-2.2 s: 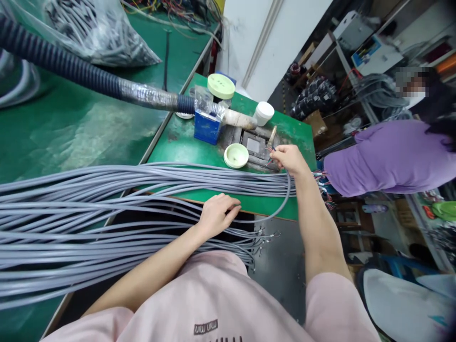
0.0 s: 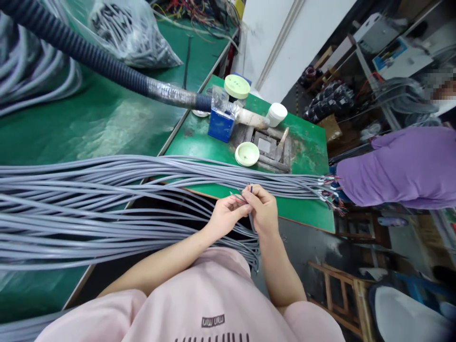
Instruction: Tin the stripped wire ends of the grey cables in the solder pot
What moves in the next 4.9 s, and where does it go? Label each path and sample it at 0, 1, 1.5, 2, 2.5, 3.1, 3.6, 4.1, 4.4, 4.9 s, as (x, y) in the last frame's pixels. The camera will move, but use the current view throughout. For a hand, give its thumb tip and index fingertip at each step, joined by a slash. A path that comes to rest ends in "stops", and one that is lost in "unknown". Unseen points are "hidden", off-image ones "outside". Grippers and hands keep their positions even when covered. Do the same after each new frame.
left hand: (254, 206)/(246, 211) (255, 208)/(247, 212) (254, 207)/(246, 213) (244, 197)/(242, 191) (242, 194)/(241, 196) (242, 192)/(238, 197) (243, 194)/(240, 198) (244, 194)/(242, 201) (242, 193)/(239, 198) (245, 194)/(241, 197)

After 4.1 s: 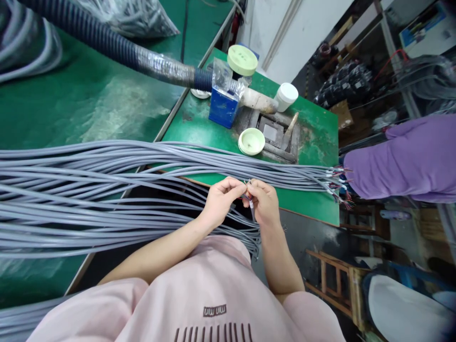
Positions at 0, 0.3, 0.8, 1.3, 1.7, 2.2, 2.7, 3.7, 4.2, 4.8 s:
grey cable with stripped wire ends: (253, 213) (254, 212) (257, 209) (255, 209) (254, 208) (285, 200) (285, 195) (297, 186) (294, 184) (306, 205)
right hand: (247, 185)/(251, 198) (245, 187)/(248, 193) (249, 185)/(249, 189) (248, 184)/(249, 189) (247, 183)/(246, 190) (266, 148)/(266, 156) (253, 142)/(254, 147) (280, 135)/(282, 137) (277, 134)/(279, 134) (324, 166)/(321, 172)

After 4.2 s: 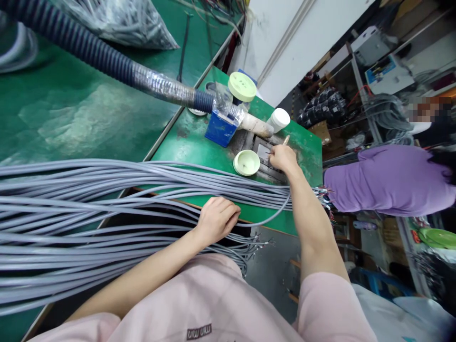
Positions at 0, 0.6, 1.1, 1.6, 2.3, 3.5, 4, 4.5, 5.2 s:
grey cable with stripped wire ends: (285, 204) (298, 232) hidden hidden hidden hidden hidden hidden hidden
grey cable with stripped wire ends: hidden hidden hidden (271, 215) (257, 248) (264, 249) (265, 248) (266, 237) (282, 234)
left hand: (237, 213)/(239, 212) (238, 214)/(240, 213) (238, 203)/(241, 197) (252, 217)/(251, 214) (263, 239)/(258, 239) (265, 224)/(257, 220) (262, 221)/(254, 221) (260, 228)/(252, 230) (240, 213)/(243, 207)
right hand: (271, 155)/(272, 155) (316, 195)/(312, 199) (268, 251)/(263, 246) (301, 216)/(292, 208) (256, 259)/(244, 254) (267, 243)/(256, 252) (267, 241)/(256, 250) (253, 229)/(251, 219) (285, 196)/(282, 205)

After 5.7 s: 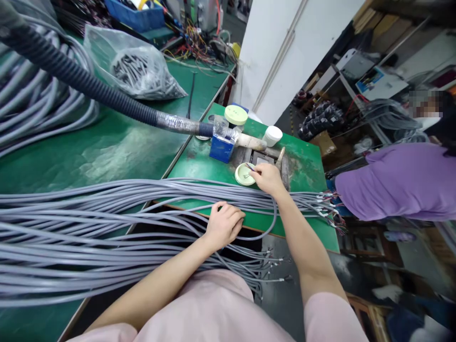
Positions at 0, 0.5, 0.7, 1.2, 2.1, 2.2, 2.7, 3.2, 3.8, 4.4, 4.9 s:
grey cable with stripped wire ends: (274, 217) (274, 215) (280, 210) (278, 208) (276, 206) (276, 206) (268, 200) (257, 213) (252, 229) (252, 239) (284, 245)
left hand: (241, 219)/(245, 216) (241, 219)/(245, 217) (241, 219)/(246, 217) (242, 218)/(245, 217) (242, 218)/(246, 217) (242, 218)/(247, 218) (247, 217)/(249, 217) (249, 213)/(249, 209) (247, 213)/(254, 218) (245, 220)/(250, 224) (243, 224)/(254, 222)
right hand: (251, 171)/(253, 179) (251, 170)/(253, 177) (270, 163)/(273, 171) (275, 165)/(275, 171) (272, 165)/(272, 170) (273, 164)/(273, 170) (262, 196)/(259, 201) (251, 209)/(248, 215) (248, 227)/(242, 229) (262, 232)/(256, 228) (270, 223)/(268, 213)

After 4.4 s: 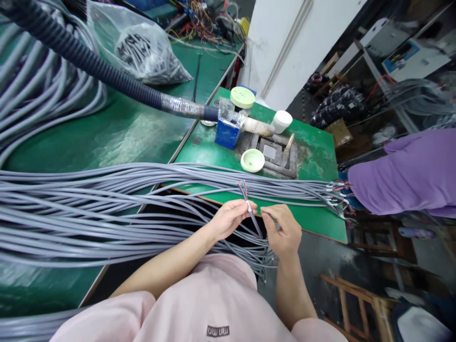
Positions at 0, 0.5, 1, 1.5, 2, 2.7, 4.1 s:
grey cable with stripped wire ends: (255, 222) (287, 229) (358, 228) (297, 202) (289, 203) (286, 204) (289, 175)
left hand: (249, 204)/(254, 209) (246, 206)/(258, 205) (257, 221)/(266, 217) (250, 210)/(258, 202) stops
right hand: (266, 216)/(260, 211) (274, 207)/(272, 197) (347, 163)/(332, 157) (274, 145)/(269, 147) (263, 148)/(259, 150) (256, 151)/(256, 152) (287, 137)/(283, 139)

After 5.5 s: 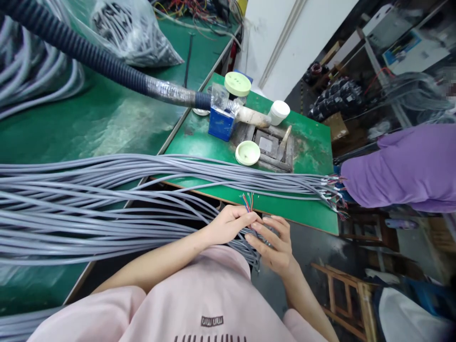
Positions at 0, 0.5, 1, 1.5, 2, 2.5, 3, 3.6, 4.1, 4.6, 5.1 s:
grey cable with stripped wire ends: (255, 228) (254, 230) (254, 236) (254, 241) (250, 237) (249, 236) (246, 234) (246, 232) (249, 232) (252, 228) (255, 226)
left hand: (260, 215)/(260, 228) (258, 215)/(258, 229) (258, 213)/(255, 229) (260, 218)/(263, 231) (258, 214)/(256, 227) (253, 207)/(245, 212) (254, 202)/(244, 204) (249, 199)/(243, 203) (250, 202)/(244, 204) (250, 200)/(246, 205) (249, 199)/(249, 201)
right hand: (256, 239)/(245, 240) (257, 239)/(245, 238) (263, 239)/(256, 233) (256, 238)/(237, 248) (253, 230)/(245, 246) (252, 229)/(245, 245) (249, 227)/(242, 244) (250, 225)/(242, 241) (253, 222)/(243, 233) (252, 203)/(252, 207) (254, 198)/(255, 203)

